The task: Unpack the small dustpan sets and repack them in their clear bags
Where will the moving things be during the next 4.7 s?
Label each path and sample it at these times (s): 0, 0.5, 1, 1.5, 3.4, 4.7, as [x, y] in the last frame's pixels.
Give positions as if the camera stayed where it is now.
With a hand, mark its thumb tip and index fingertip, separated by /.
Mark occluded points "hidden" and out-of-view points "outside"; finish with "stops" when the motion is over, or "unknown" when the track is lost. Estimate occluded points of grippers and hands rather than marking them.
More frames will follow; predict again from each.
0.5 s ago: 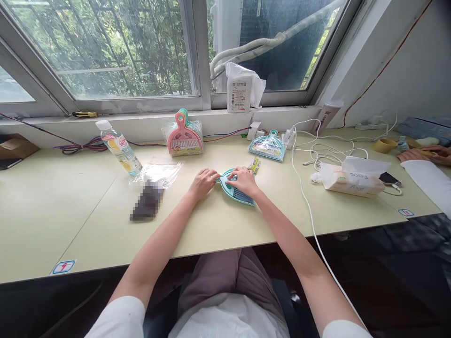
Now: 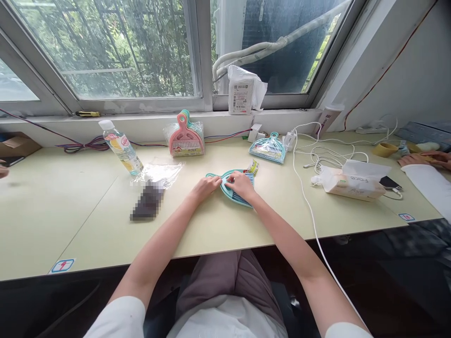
teal dustpan and brush set: [235, 188] [235, 182] [221, 170] [220, 171] [227, 165] [224, 176]
colorful paper label: [253, 168] [253, 168] [251, 167] [265, 155] [233, 167] [232, 175]
clear plastic bag: [159, 173] [159, 173] [159, 173] [159, 173] hidden [183, 173]
left hand: [214, 184]/[220, 185] [234, 184]/[226, 167] [214, 175]/[214, 165] [214, 175]/[212, 166] unknown
right hand: [226, 183]/[227, 183] [230, 172]/[232, 172] [259, 160]/[263, 159] [268, 153]/[267, 155] [233, 171]/[236, 168] [234, 177]/[233, 173]

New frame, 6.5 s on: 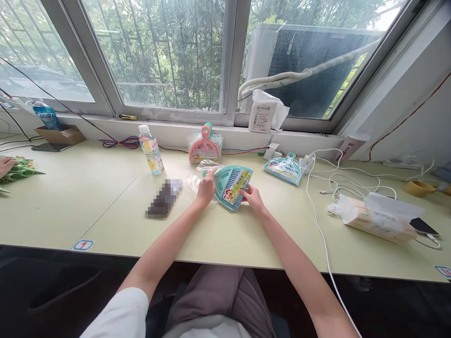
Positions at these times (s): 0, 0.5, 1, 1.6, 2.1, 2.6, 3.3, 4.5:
teal dustpan and brush set: [231, 185] [239, 174] [238, 173] [238, 172] [239, 172] [246, 168] [243, 167] [245, 173]
colorful paper label: [238, 187] [245, 181] [245, 179] [245, 179] [245, 180] [252, 179] [247, 178] [248, 184]
clear plastic bag: [201, 177] [214, 155] [224, 156] [231, 158] [233, 160] [243, 163] [242, 161] [246, 168]
left hand: [211, 179]/[217, 168] [221, 178]/[216, 165] [223, 171]/[224, 167] [220, 170]/[228, 170] [235, 181]/[231, 170] [244, 187]/[238, 177] [234, 184]/[226, 173] [240, 189]/[234, 178]
right hand: [238, 189]/[239, 186] [245, 183]/[245, 181] [246, 183]/[245, 180] [245, 183]/[245, 181] [244, 183]/[246, 180] [248, 182]/[251, 179] [246, 182]/[247, 179] [258, 179]/[258, 178]

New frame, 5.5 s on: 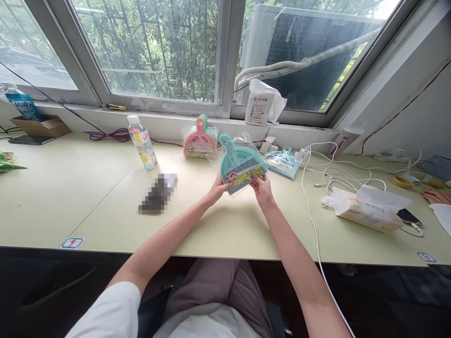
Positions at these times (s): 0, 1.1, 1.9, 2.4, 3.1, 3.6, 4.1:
teal dustpan and brush set: [241, 165] [238, 166] [245, 162] [239, 165] [239, 165] [227, 163] [231, 170]
colorful paper label: [245, 175] [241, 174] [246, 169] [241, 172] [241, 173] [230, 170] [234, 176]
clear plastic bag: [241, 161] [238, 163] [242, 161] [239, 165] [239, 165] [227, 165] [231, 172]
left hand: [235, 183]/[231, 168] [234, 182]/[230, 170] [234, 179]/[240, 176] [232, 178]/[231, 173] [232, 178]/[231, 173] [223, 174]/[222, 169] [223, 180]/[226, 178]
right hand: [252, 172]/[255, 169] [246, 178]/[251, 171] [249, 176]/[253, 172] [245, 179]/[249, 172] [244, 178]/[248, 174] [256, 176]/[254, 170] [253, 175]/[250, 176]

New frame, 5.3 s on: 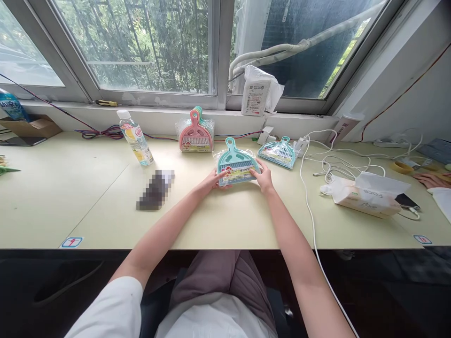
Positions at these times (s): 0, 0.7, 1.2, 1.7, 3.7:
teal dustpan and brush set: [236, 165] [234, 160] [254, 150] hidden [279, 149]
colorful paper label: [237, 174] [234, 168] [252, 158] hidden [276, 155]
clear plastic bag: [236, 167] [234, 163] [254, 152] hidden [278, 151]
left hand: [228, 174]/[227, 167] [218, 171]/[216, 160] [222, 168]/[222, 163] [222, 176]/[227, 176] [196, 164]/[204, 166]
right hand: [249, 169]/[255, 159] [245, 171]/[251, 160] [261, 162]/[267, 155] unknown

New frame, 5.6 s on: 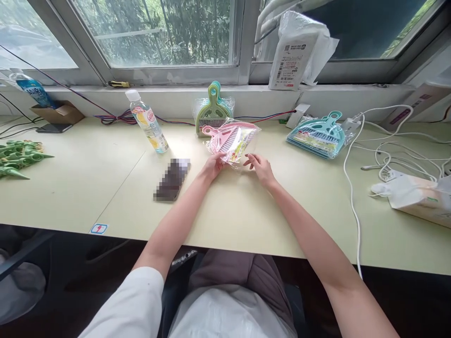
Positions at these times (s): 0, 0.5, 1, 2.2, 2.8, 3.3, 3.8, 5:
pink dustpan: [230, 139] [244, 152] [241, 157] [273, 149] [254, 151] [243, 157] [260, 173] [255, 182]
pink brush with white bristles: [225, 140] [238, 152] [237, 159] [268, 149] [247, 152] [240, 157] [251, 171] [254, 173]
colorful paper label: [240, 146] [250, 159] [254, 161] [288, 149] [266, 152] [291, 152] [297, 161] [297, 161]
clear plastic bag: [233, 144] [246, 149] [235, 148] hidden [191, 152] stops
left hand: [226, 154]/[229, 149] [232, 149]/[237, 144] [215, 144]/[222, 145] unknown
right hand: [248, 154]/[245, 159] [253, 156]/[258, 150] [255, 158]/[255, 151] [285, 149]/[282, 143] [266, 151]/[262, 147] [283, 151]/[283, 151] [255, 156]/[254, 154] [258, 157]/[256, 167]

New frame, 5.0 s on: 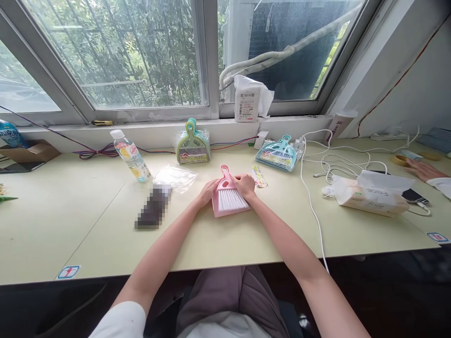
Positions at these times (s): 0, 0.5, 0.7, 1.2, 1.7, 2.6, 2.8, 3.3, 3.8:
pink dustpan: [228, 197] [226, 195] [225, 192] [227, 191] [218, 184] [222, 188] [223, 191] [238, 197] [238, 200]
pink brush with white bristles: [228, 191] [226, 190] [224, 188] [227, 186] [266, 169] [259, 189] [246, 188] [238, 196] [239, 199]
left hand: [221, 180]/[226, 186] [218, 180]/[225, 181] [216, 179]/[222, 176] [219, 176]/[225, 174] [201, 175]/[205, 180] [206, 178]/[204, 184] [212, 181]/[210, 186] [217, 184]/[219, 183] [217, 187]/[222, 189]
right hand: [233, 177]/[234, 185] [231, 177]/[231, 183] [229, 177]/[229, 181] [235, 172]/[233, 182] [271, 160]/[265, 166] [255, 180]/[260, 178] [245, 177]/[249, 176] [231, 187]/[234, 187] [230, 189]/[231, 190]

